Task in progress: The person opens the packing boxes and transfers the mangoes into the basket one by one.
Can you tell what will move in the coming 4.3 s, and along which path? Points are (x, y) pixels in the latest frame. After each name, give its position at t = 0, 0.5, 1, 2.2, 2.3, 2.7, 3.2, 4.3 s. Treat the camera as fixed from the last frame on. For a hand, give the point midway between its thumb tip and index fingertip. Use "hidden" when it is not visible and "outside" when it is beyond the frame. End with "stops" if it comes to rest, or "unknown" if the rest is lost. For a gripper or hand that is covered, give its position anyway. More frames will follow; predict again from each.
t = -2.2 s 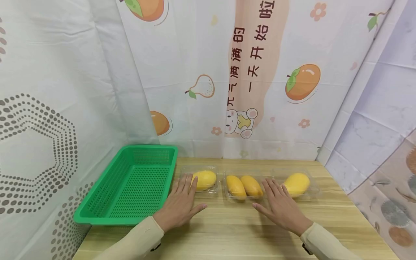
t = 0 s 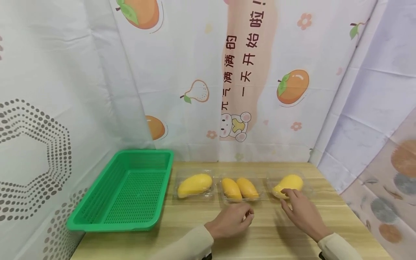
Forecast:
left hand: (252, 218) (267, 222) (279, 224) (294, 216) (294, 215) (293, 208) (299, 209) (284, 201)
right hand: (282, 198) (289, 200) (296, 204) (299, 203) stops

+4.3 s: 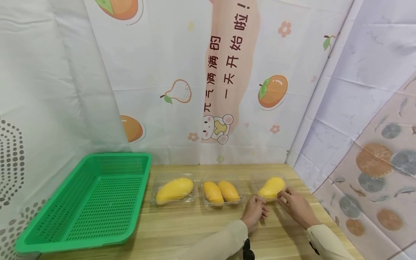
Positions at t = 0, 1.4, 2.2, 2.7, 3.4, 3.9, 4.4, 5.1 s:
right hand: (277, 202) (261, 202) (261, 200) (261, 201) (261, 200) (264, 194) (270, 199) (278, 197)

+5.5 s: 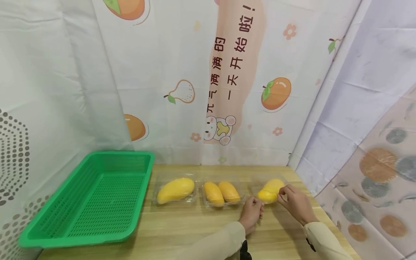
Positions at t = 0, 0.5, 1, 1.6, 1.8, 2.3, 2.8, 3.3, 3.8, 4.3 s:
right hand: (281, 198) (285, 187) (294, 177) (295, 167) (295, 166) (289, 171) (287, 178) (285, 182) (289, 189) (294, 196)

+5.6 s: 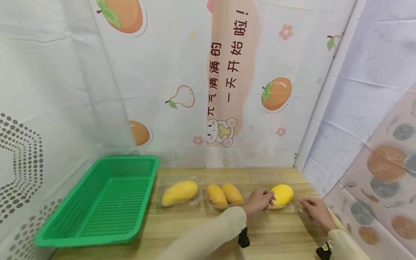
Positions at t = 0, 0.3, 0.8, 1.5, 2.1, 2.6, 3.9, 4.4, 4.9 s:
bright yellow mango: (281, 196) (281, 196) (283, 195) (283, 194) (284, 193) (285, 194) (282, 187) (280, 183) (278, 184)

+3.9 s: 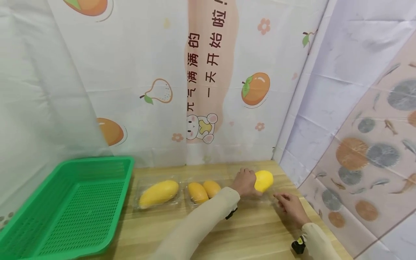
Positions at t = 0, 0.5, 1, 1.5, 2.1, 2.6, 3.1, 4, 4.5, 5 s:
bright yellow mango: (262, 181) (260, 177) (258, 178) (252, 179) (246, 186) (239, 187) (231, 187) (223, 191) (216, 195) (213, 199)
left hand: (256, 189) (254, 187) (252, 187) (246, 188) (239, 193) (232, 194) (226, 193) (217, 198) (211, 201) (207, 205)

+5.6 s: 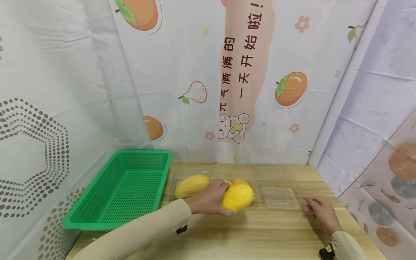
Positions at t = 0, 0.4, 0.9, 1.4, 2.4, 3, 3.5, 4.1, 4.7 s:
bright yellow mango: (237, 198) (234, 198) (229, 197) (221, 195) (201, 187) (192, 184) (181, 178) (170, 173) (159, 167)
left hand: (232, 203) (228, 204) (223, 203) (216, 201) (196, 194) (186, 190) (176, 184) (165, 180) (154, 173)

